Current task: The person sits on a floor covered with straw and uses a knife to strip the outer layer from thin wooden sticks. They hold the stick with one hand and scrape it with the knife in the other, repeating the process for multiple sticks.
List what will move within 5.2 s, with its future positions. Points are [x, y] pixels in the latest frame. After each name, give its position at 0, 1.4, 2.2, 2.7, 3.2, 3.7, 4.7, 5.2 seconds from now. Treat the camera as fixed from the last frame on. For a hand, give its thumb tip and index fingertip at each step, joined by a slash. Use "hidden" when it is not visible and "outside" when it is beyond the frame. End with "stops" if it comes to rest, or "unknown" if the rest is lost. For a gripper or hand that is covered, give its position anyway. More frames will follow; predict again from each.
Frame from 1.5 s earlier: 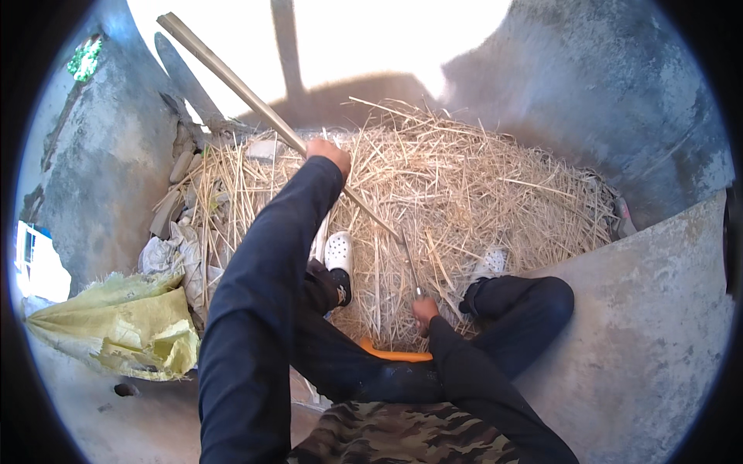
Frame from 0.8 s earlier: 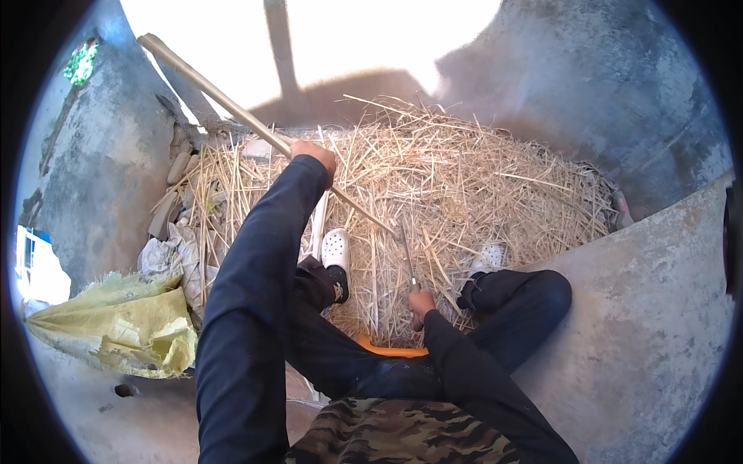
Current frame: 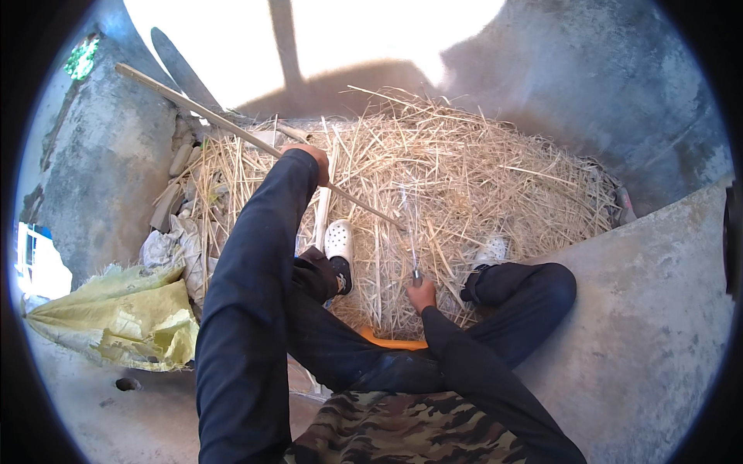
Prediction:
long split bamboo stick: [269, 150] [284, 140] [289, 132] [282, 139] [277, 145] [278, 143] [218, 164] [268, 70]
long knife with grey handle: [414, 255] [416, 266] [416, 260] [414, 271] [419, 250] [416, 267] [451, 222] [446, 231]
left hand: [323, 187]/[310, 174] [330, 183]/[321, 167] [327, 171]/[324, 162] [326, 179]/[321, 167] [323, 180]/[317, 172] [325, 177]/[319, 167] [239, 165]/[234, 156] [293, 55]/[281, 45]
right hand: [410, 283]/[413, 282] [415, 293]/[418, 295] [416, 295]/[419, 298] [420, 299]/[425, 300] [413, 283]/[415, 285] [421, 300]/[421, 306] [430, 271]/[433, 271] [428, 274]/[429, 278]

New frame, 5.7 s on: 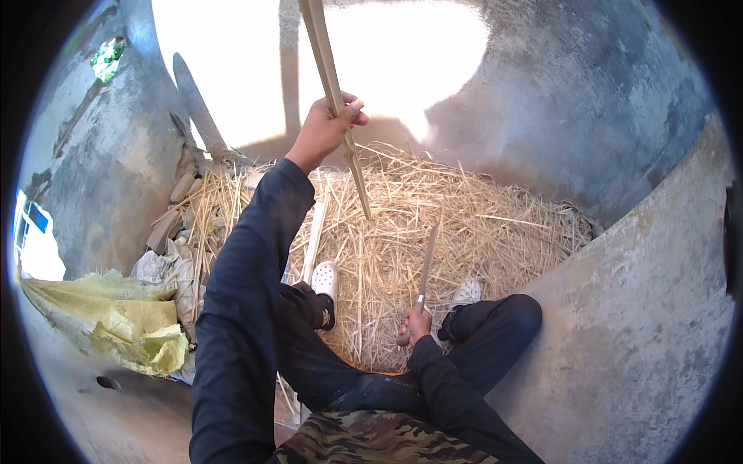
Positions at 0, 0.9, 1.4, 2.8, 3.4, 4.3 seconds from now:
long split bamboo stick: [338, 107] [362, 125] [368, 119] [332, 129] [326, 136] [338, 134]
long knife with grey handle: [426, 273] [423, 273] [407, 263] [378, 237] [351, 216] [362, 228]
left hand: [361, 101]/[360, 106] [383, 78]/[379, 99] [384, 25]/[367, 51] [317, 36]/[312, 60] [307, 38]/[302, 63] [317, 33]/[312, 63]
right hand: [406, 312]/[408, 314] [404, 311]/[405, 315] [397, 317]/[400, 319] [383, 307]/[386, 300] [357, 291]/[359, 278] [362, 297]/[365, 284]

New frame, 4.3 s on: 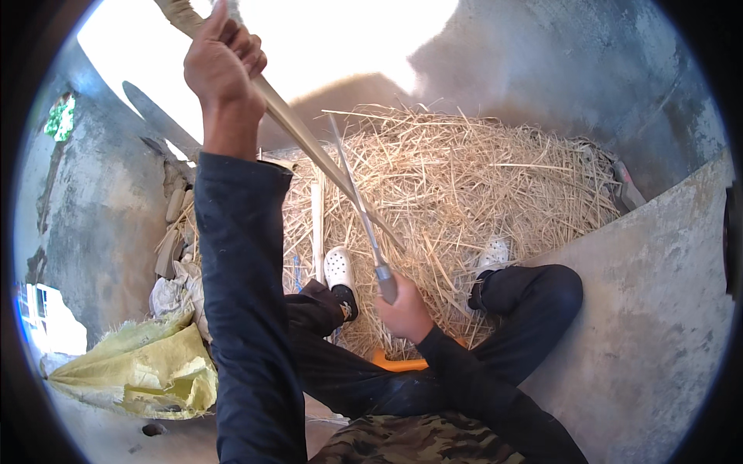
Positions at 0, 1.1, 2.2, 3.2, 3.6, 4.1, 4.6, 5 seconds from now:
long split bamboo stick: [290, 123] [279, 139] [290, 133] [276, 143] [261, 140] [260, 146] [265, 152] [272, 145]
long knife with grey handle: [363, 215] [373, 235] [404, 274] [380, 252] [396, 197] [376, 241] [350, 225] [353, 223]
left hand: [221, 6]/[221, 45] [191, 29]/[197, 68] [210, 17]/[210, 57] [197, 28]/[197, 70] [185, 38]/[190, 82] [183, 44]/[189, 91] [173, 54]/[182, 101] [178, 43]/[187, 89]
right hand: [379, 296]/[380, 278] [389, 296]/[390, 286] [409, 307]/[410, 298] [390, 297]/[393, 288] [392, 283]/[395, 275] [382, 298]/[385, 290] [367, 295]/[371, 277] [367, 296]/[372, 281]

